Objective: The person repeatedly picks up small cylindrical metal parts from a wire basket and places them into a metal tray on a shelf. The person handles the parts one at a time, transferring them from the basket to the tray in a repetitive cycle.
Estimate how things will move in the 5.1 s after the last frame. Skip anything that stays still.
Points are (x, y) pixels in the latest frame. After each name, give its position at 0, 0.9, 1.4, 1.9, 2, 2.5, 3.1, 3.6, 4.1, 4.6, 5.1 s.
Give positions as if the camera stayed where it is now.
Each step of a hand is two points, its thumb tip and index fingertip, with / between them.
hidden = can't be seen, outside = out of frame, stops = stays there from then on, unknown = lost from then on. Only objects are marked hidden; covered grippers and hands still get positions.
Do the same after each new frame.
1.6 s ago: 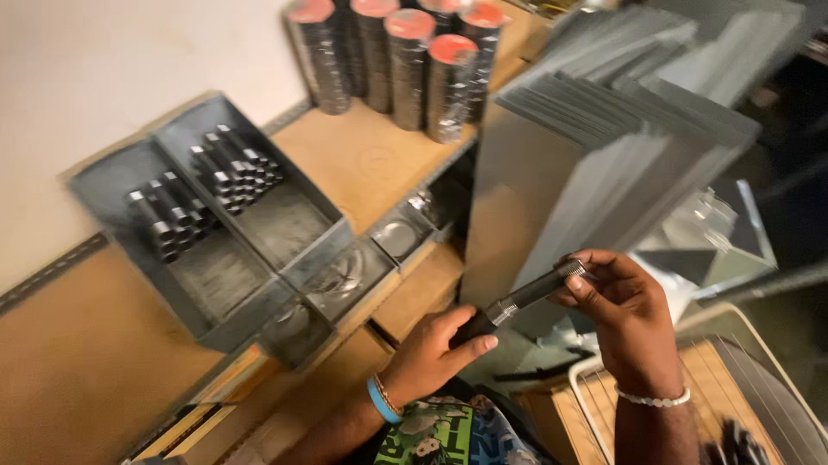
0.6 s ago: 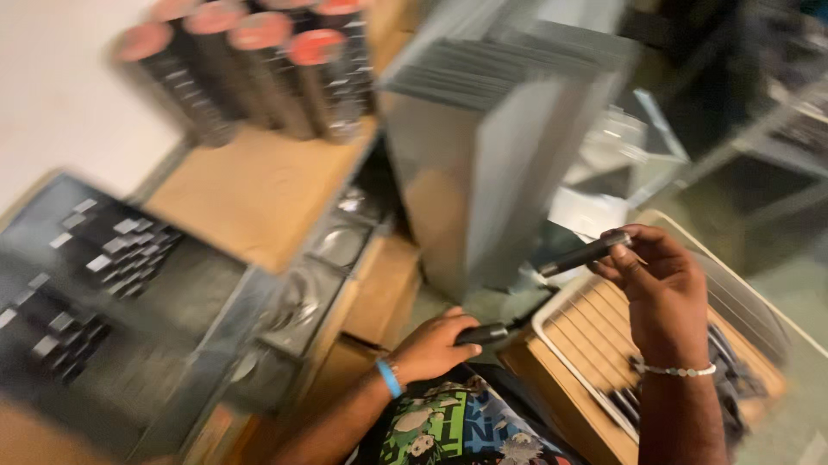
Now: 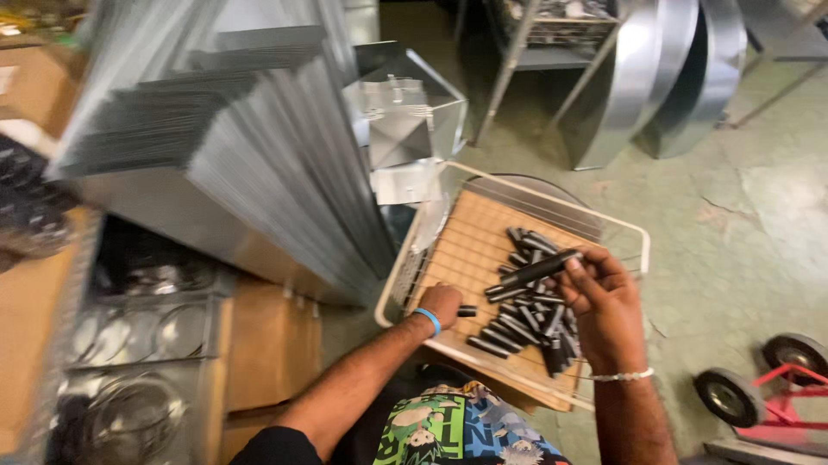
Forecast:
black threaded metal pipe: (530, 275) (378, 294) outside outside outside outside hidden hidden hidden hidden hidden
black threaded metal pipe: (462, 311) (450, 320) (450, 320) (450, 320) (450, 320) (450, 320) (450, 320) (450, 320) (450, 320) (442, 311) (347, 293)
left hand: (453, 312)/(456, 306) (351, 330)/(353, 304) outside outside outside outside (93, 426)/(82, 412) (278, 347)/(272, 323) (376, 320)/(374, 301) (382, 321)/(378, 307) (349, 354)/(308, 293)
right hand: (569, 261)/(574, 252) (404, 266)/(404, 256) (134, 411)/(121, 413) (38, 405)/(38, 409) (24, 394)/(24, 399) outside (100, 332)/(91, 326) (387, 277)/(390, 260) (452, 317)/(451, 296) (448, 321)/(447, 309) (357, 297)/(349, 292)

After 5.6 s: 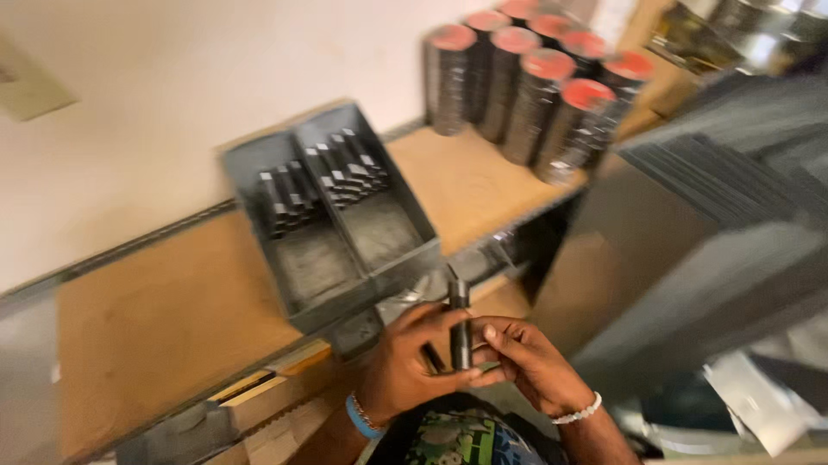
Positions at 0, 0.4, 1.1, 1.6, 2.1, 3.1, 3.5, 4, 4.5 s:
black threaded metal pipe: (459, 324) (296, 207) (300, 177) hidden hidden hidden hidden hidden hidden
black threaded metal pipe: hidden hidden hidden hidden hidden outside outside (507, 326) (351, 166)
left hand: (476, 368)/(468, 312) (325, 233)/(302, 184) (317, 210)/(300, 176) (526, 333)/(530, 309) outside/(676, 462) outside outside (513, 374)/(515, 344) (367, 174)/(359, 153)
right hand: (485, 331)/(458, 332) (450, 285)/(435, 285) (474, 248)/(461, 248) (574, 319)/(566, 307) outside outside outside (533, 309)/(503, 298) (492, 247)/(478, 246)

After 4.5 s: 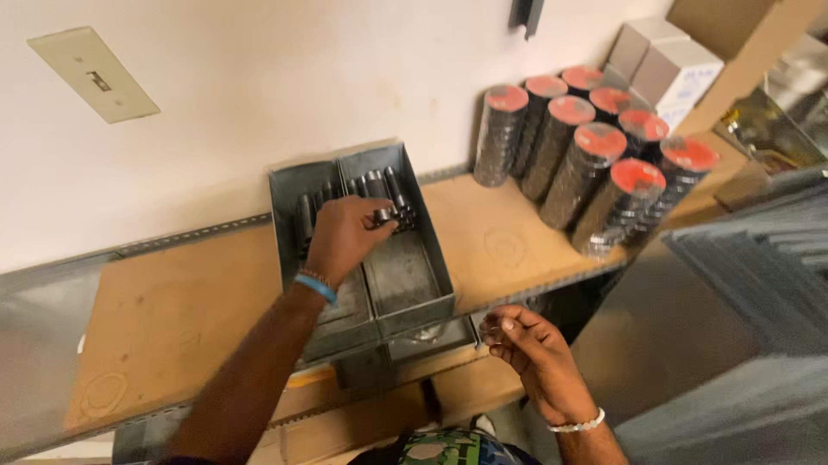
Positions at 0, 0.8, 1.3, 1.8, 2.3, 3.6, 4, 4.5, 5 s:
black threaded metal pipe: hidden hidden hidden hidden hidden (541, 457) (413, 324) (357, 186) (368, 163)
left hand: (394, 225)/(391, 203) (422, 251)/(410, 234) outside/(569, 418) outside outside outside (436, 342)/(438, 310) (369, 201)/(363, 186) (367, 207)/(372, 164)
right hand: (506, 324)/(493, 319) (518, 297)/(506, 292) (625, 451)/(610, 432) outside outside (561, 442)/(552, 419) (488, 316)/(468, 302) (498, 267)/(483, 263) (506, 263)/(492, 261)

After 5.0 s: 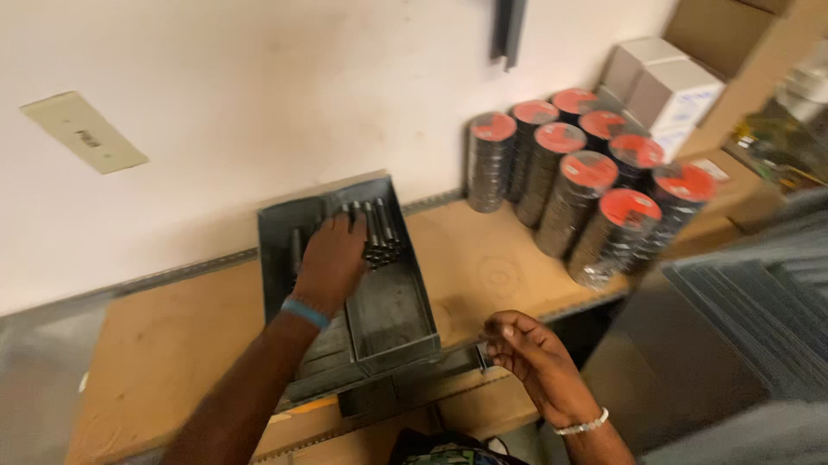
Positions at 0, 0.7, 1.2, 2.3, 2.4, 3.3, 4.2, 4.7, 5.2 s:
black threaded metal pipe: hidden hidden hidden outside outside (472, 441) (376, 220) hidden hidden
left hand: (359, 263)/(363, 217) outside outside outside outside outside (383, 242)/(385, 210) (466, 375)/(465, 333) outside
right hand: (505, 331)/(490, 326) outside outside outside outside (505, 416)/(493, 376) (507, 309)/(493, 302) (535, 347)/(516, 338) outside

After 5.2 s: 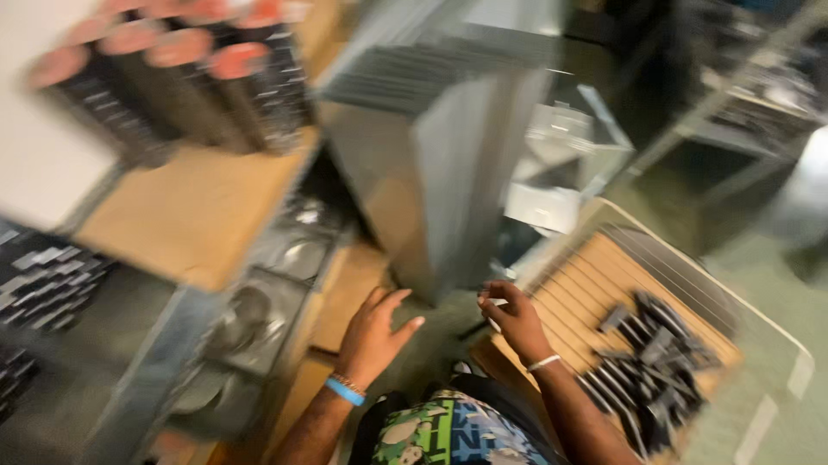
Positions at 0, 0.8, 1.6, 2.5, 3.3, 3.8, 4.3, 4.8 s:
black threaded metal pipe: (612, 318) (612, 309) (491, 298) outside hidden hidden hidden hidden
left hand: (420, 320)/(411, 292) (499, 363)/(484, 337) (484, 364)/(465, 307) (39, 364)/outside (130, 338)/(89, 309) (372, 319)/(361, 279) (484, 323)/(463, 289) (533, 343)/(506, 316)
right hand: (481, 300)/(480, 288) (583, 310)/(606, 313) (503, 305)/(495, 292) (273, 269)/(264, 277) (258, 198)/(234, 237) (444, 240)/(414, 255) (568, 323)/(568, 311) (571, 350)/(569, 338)

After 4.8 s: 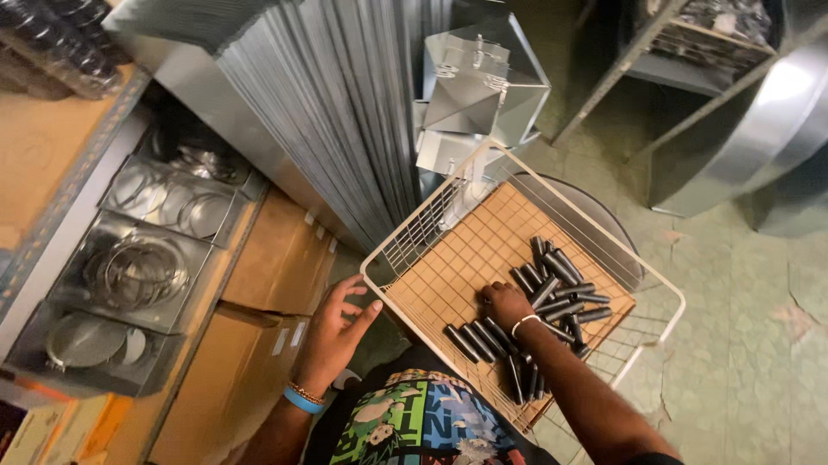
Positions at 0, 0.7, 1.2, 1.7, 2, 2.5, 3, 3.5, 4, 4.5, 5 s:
black threaded metal pipe: (486, 300) (389, 268) (143, 314) outside outside hidden hidden hidden hidden hidden hidden
black threaded metal pipe: hidden hidden hidden hidden hidden hidden hidden hidden (520, 267) (492, 262) (238, 264)
left hand: (374, 305)/(362, 276) (316, 340)/(310, 284) (133, 364)/(118, 331) outside outside outside (185, 279)/(185, 255) (307, 291)/(306, 274) (357, 308)/(352, 293) (342, 304)/(338, 284) (227, 316)/(201, 264)
right hand: (481, 306)/(482, 294) (406, 242)/(399, 236) (162, 253)/(153, 268) (88, 218)/(85, 227) (65, 177)/(64, 190) (67, 133)/(58, 176) (257, 190)/(242, 214) (459, 274)/(466, 260) (520, 285)/(522, 278) (487, 263)/(493, 255) (243, 256)/(239, 251)

